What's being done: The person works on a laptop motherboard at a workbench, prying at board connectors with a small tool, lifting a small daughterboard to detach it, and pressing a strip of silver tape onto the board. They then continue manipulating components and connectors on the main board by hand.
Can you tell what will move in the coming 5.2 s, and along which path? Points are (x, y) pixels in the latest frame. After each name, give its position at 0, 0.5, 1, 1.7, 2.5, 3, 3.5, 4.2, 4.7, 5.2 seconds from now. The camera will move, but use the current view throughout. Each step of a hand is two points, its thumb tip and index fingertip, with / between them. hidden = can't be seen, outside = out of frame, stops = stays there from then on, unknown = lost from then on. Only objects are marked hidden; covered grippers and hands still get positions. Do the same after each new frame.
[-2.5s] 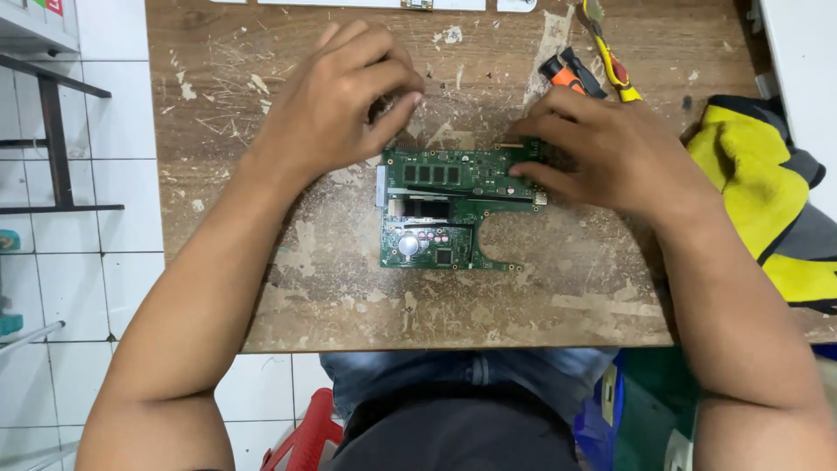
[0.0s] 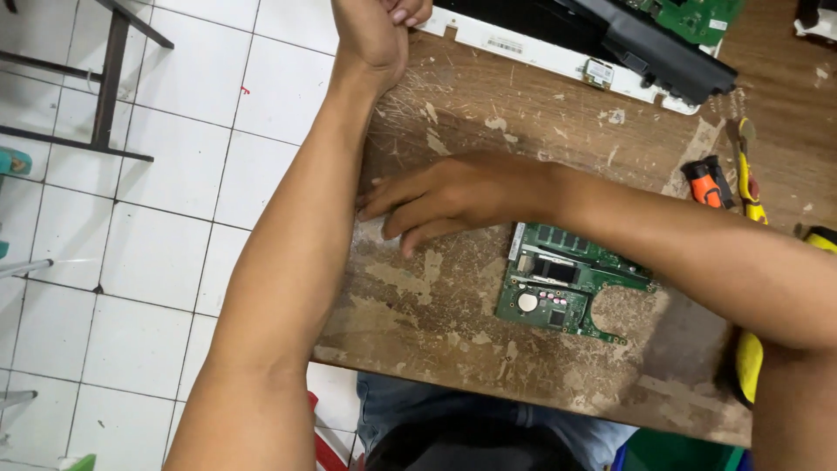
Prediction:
green laptop motherboard: (570, 277) (570, 277) (570, 277) (618, 259) (643, 206) (613, 204) (610, 204) (620, 214) (648, 196) (662, 193)
narrow green daughterboard with USB ports: hidden hidden hidden hidden hidden hidden (816, 150) (680, 216) (652, 231) (659, 230)
small wireless card with white label: (599, 73) (597, 71) (630, 136) (690, 194) (646, 229) (623, 298) (618, 305) hidden hidden (583, 278)
left hand: outside/(382, 5) outside (477, 12)/(447, 45) (589, 338)/(665, 245) (655, 250)/(646, 241) (616, 304)/(611, 301) (613, 309)/(596, 300) (553, 304)/(543, 306) (556, 287)/(546, 283) (591, 290)/(586, 293)
right hand: (413, 257)/(386, 238) (597, 100)/(597, 63) (659, 143)/(645, 133) (723, 205)/(704, 193) unknown

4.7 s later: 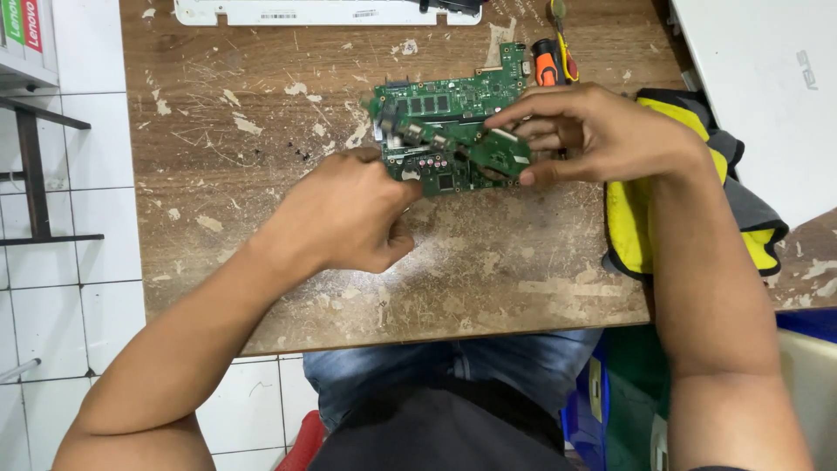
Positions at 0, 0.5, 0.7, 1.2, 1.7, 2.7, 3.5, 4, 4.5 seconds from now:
green laptop motherboard: (442, 115) (444, 107) (446, 118) (450, 108) (450, 87) stops
narrow green daughterboard with USB ports: (458, 147) (466, 144) (486, 177) (494, 249) (472, 205) (472, 212) stops
small wireless card with white label: hidden (421, 211) (433, 242) (431, 195) (428, 147) (449, 164) (452, 174) (448, 175) (468, 152)
left hand: (391, 227)/(385, 226) (420, 220)/(415, 223) (422, 256)/(413, 251) (432, 199)/(419, 210) (424, 153)/(416, 166) (439, 166)/(442, 168) (443, 176)/(442, 176) (440, 166)/(436, 175) (446, 174)/(444, 179)
right hand: (526, 182)/(485, 131) (539, 167)/(504, 119) (568, 177)/(518, 136) (562, 223)/(508, 201) (538, 206)/(495, 158) (466, 186)/(455, 157) (465, 178)/(459, 175) (461, 192)/(446, 162) (479, 166)/(470, 129)

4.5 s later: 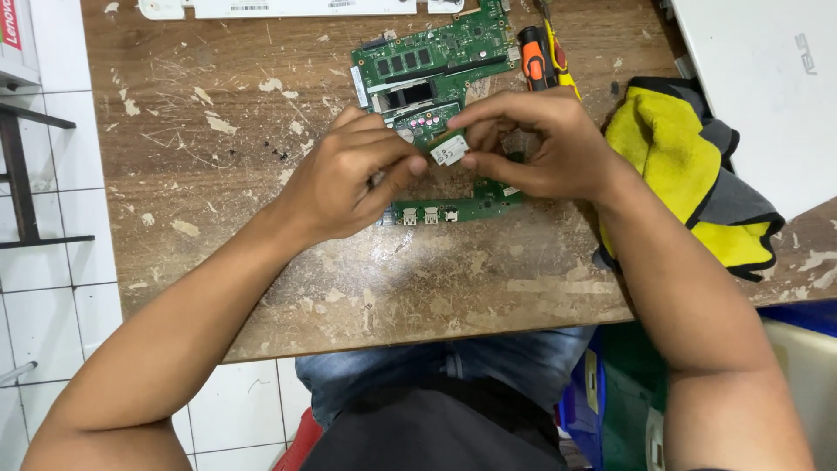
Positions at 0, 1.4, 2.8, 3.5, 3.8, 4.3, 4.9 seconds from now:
narrow green daughterboard with USB ports: (455, 211) (435, 182) (363, 159) (366, 146) (370, 142) (392, 102) (376, 118)
small wireless card with white label: (449, 149) (472, 151) (468, 153) (421, 203) (419, 190) (466, 137) (462, 117)
left hand: (426, 172)/(426, 177) (429, 179)/(416, 105) (331, 79)/(407, 66) (298, 80)/(366, 48) (307, 89)/(354, 64) (411, 138)/(388, 58) (424, 161)/(385, 100)
right hand: (461, 163)/(449, 124) (477, 151)/(484, 135) (472, 153)/(469, 143) (427, 203)/(422, 198) (424, 195)/(423, 190) (463, 138)/(466, 124) (462, 123)/(473, 111)

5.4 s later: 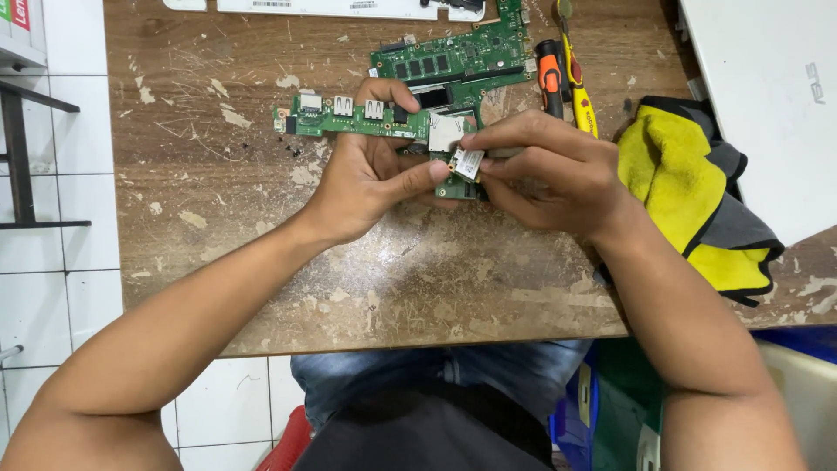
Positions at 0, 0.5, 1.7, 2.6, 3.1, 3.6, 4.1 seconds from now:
narrow green daughterboard with USB ports: (396, 124) (410, 127) (510, 106) (501, 88) (473, 99) (468, 100) (481, 120)
small wireless card with white label: (467, 162) (461, 185) (466, 165) (448, 176) (436, 180) stops
yellow and grey cloth: (691, 192) (691, 192) (691, 192) (691, 192) (691, 192) (691, 192) (683, 209)
left hand: (444, 175)/(414, 112) (444, 188)/(454, 121) (433, 170)/(486, 171) (435, 160)/(483, 140) (433, 163)/(467, 150) (436, 170)/(469, 150) (437, 170)/(471, 155)
right hand: (481, 167)/(494, 177) (467, 197)/(456, 171) (466, 175)/(487, 160) (450, 177)/(469, 171) (446, 186)/(451, 173) (455, 185)/(453, 170) (663, 127)/(669, 111)

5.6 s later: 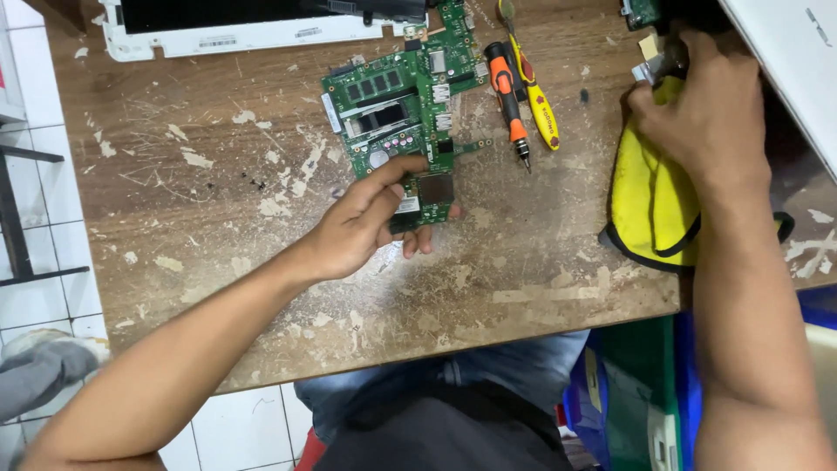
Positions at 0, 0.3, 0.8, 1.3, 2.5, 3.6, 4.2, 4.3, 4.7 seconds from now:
narrow green daughterboard with USB ports: (437, 135) (440, 135) (441, 137) (441, 137) (444, 146) (370, 99) (418, 116) (432, 116) (443, 120)
small wireless card with white label: (407, 201) (408, 203) (409, 205) (409, 205) (403, 216) (376, 174) (381, 188) (385, 187) (382, 179)
silver ribbon cable with blue tip: (650, 71) (653, 69) (653, 84) (617, 108) (509, 63) (464, 151) (466, 153) (467, 159) (466, 172)
white ASUS laptop cover: (791, 59) (786, 51) (812, 49) (799, 70) (711, 80) stops
left hand: (402, 188)/(437, 175) (404, 190)/(439, 170) (403, 190)/(438, 174) (404, 191)/(439, 176) (404, 204)/(439, 186) (380, 167)/(389, 140) (408, 194)/(398, 173) (409, 194)/(403, 169) (405, 189)/(389, 163)
right hand: (642, 85)/(683, 33) (635, 79)/(677, 33) (662, 102)/(678, 54) (635, 134)/(641, 98) (469, 87)/outside (450, 144)/(487, 131) (462, 143)/(487, 122) (461, 149)/(486, 133) (455, 163)/(482, 152)

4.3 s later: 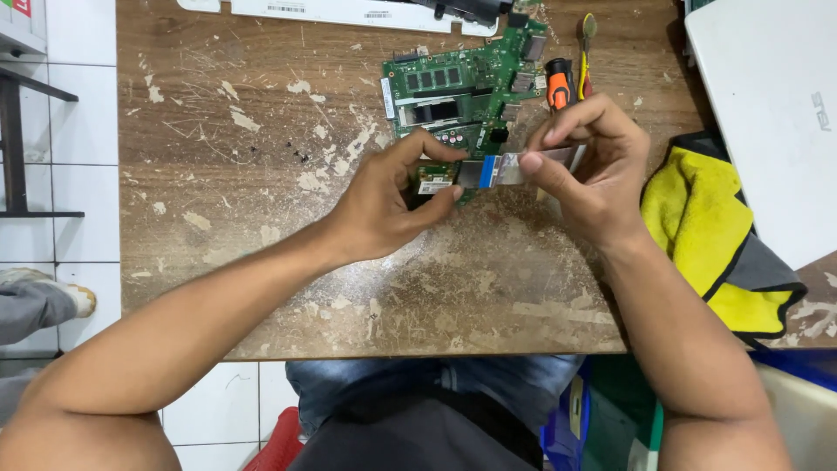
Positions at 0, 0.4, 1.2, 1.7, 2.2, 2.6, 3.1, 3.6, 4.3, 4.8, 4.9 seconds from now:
narrow green daughterboard with USB ports: (497, 118) (508, 123) (488, 158) (433, 179) (401, 220) (389, 240) (390, 237) (400, 233) stops
small wireless card with white label: (435, 181) (434, 172) (434, 158) (404, 118) (432, 166) (431, 176) (439, 175) (447, 173) stops
silver ribbon cable with blue tip: (526, 166) (522, 178) (562, 175) (565, 172) (526, 172) (520, 175) (513, 181) stops
left hand: (457, 191)/(457, 166) (454, 186)/(445, 157) (446, 176)/(441, 149) (409, 127)/(411, 131) (423, 158)/(419, 168) (426, 162)/(437, 177) (432, 167)/(424, 178) (444, 168)/(436, 171) (444, 169)/(451, 160) (442, 167)/(443, 166) (441, 167)/(444, 164)
right hand: (523, 155)/(551, 144) (513, 168)/(542, 162) (557, 172)/(603, 165) (556, 181)/(625, 146) (517, 201)/(556, 192) (511, 206)/(545, 200) (501, 211)/(537, 204) (498, 210)/(533, 203) (494, 209)/(525, 205) (496, 201)/(521, 202) (496, 200)/(519, 202)

